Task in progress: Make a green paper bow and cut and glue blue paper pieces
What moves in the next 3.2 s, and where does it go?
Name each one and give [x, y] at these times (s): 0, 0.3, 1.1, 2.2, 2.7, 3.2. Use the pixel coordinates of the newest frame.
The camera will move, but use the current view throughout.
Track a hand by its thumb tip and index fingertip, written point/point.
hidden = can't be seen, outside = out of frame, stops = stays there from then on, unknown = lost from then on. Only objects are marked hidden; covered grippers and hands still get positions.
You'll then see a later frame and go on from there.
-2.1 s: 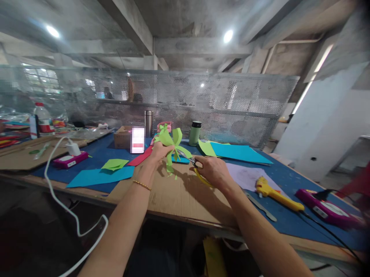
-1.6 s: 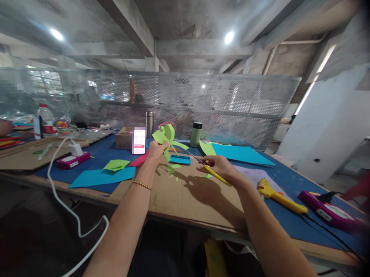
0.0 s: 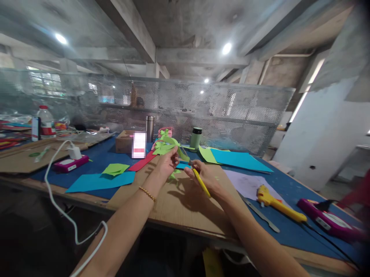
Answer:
red and yellow scissors: [194, 171] [196, 170] [197, 167] hidden [199, 167] [213, 162]

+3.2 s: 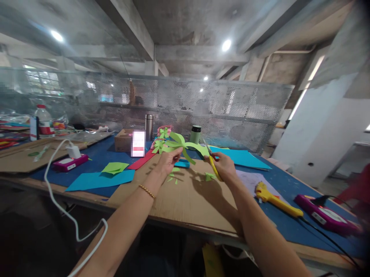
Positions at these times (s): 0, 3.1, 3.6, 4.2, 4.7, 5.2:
green paper bow: [182, 145] [159, 157] [157, 156] [188, 168] [185, 172] [198, 176]
red and yellow scissors: [212, 160] [229, 178] stops
left hand: [185, 148]/[179, 149] [161, 158]/[159, 157] [161, 160]/[159, 158] [188, 171]/[186, 164] [190, 177]/[185, 173] [200, 188]/[192, 185]

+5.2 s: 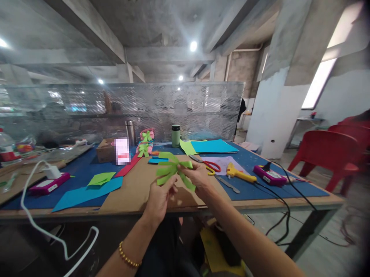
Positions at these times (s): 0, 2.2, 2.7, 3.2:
green paper bow: [176, 167] [180, 154] [175, 165] hidden
left hand: [177, 175]/[173, 176] [168, 151]/[169, 155] [176, 162]/[172, 165] unknown
right hand: [176, 167]/[180, 169] [180, 152]/[179, 160] unknown

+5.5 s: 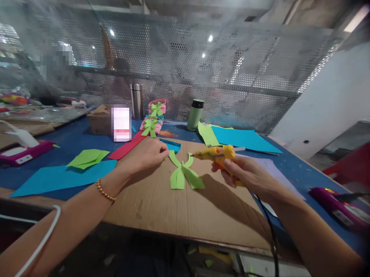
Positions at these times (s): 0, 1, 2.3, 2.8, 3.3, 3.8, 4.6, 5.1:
yellow hot glue gun: [220, 155] [208, 164] [206, 164] [206, 164] [208, 165] stops
left hand: [168, 154]/[164, 161] [173, 163]/[179, 166] [170, 158]/[170, 165] [169, 156]/[167, 160] [174, 160]/[170, 159] [175, 159]/[178, 161] [179, 162]/[176, 167] [177, 164]/[177, 168]
right hand: [222, 159]/[216, 171] [208, 168]/[211, 185] [205, 169]/[216, 184] [206, 168]/[216, 184] [205, 169]/[215, 185] [205, 170]/[212, 183] stops

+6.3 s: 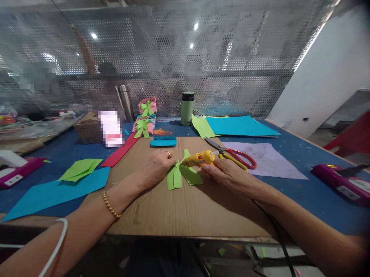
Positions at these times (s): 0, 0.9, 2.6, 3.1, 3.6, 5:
yellow hot glue gun: [202, 159] [202, 159] hidden [202, 158] [203, 158] [232, 135]
left hand: [173, 162]/[172, 166] [160, 153]/[167, 156] [172, 163]/[177, 166] [173, 163]/[177, 167] [173, 163]/[177, 167] [189, 159]/[184, 155]

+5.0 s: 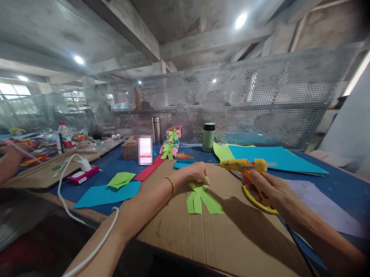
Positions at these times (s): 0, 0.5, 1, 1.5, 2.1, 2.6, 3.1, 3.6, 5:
yellow hot glue gun: [249, 168] [249, 168] [238, 173] [235, 177] [230, 180] [226, 184] [223, 187] stops
left hand: [209, 187]/[204, 182] [205, 179]/[209, 178] [199, 181]/[205, 184] [196, 183]/[200, 187] [195, 184]/[197, 187] [196, 188]/[199, 191] [195, 189]/[197, 192] [194, 189]/[198, 192] [193, 188]/[197, 193]
right hand: [246, 169]/[244, 186] [245, 169]/[244, 187] [236, 174]/[238, 191] [234, 179]/[236, 193] [230, 182]/[233, 198] [224, 188]/[232, 203] [222, 190]/[233, 210] [222, 191]/[231, 209] [219, 191]/[234, 207]

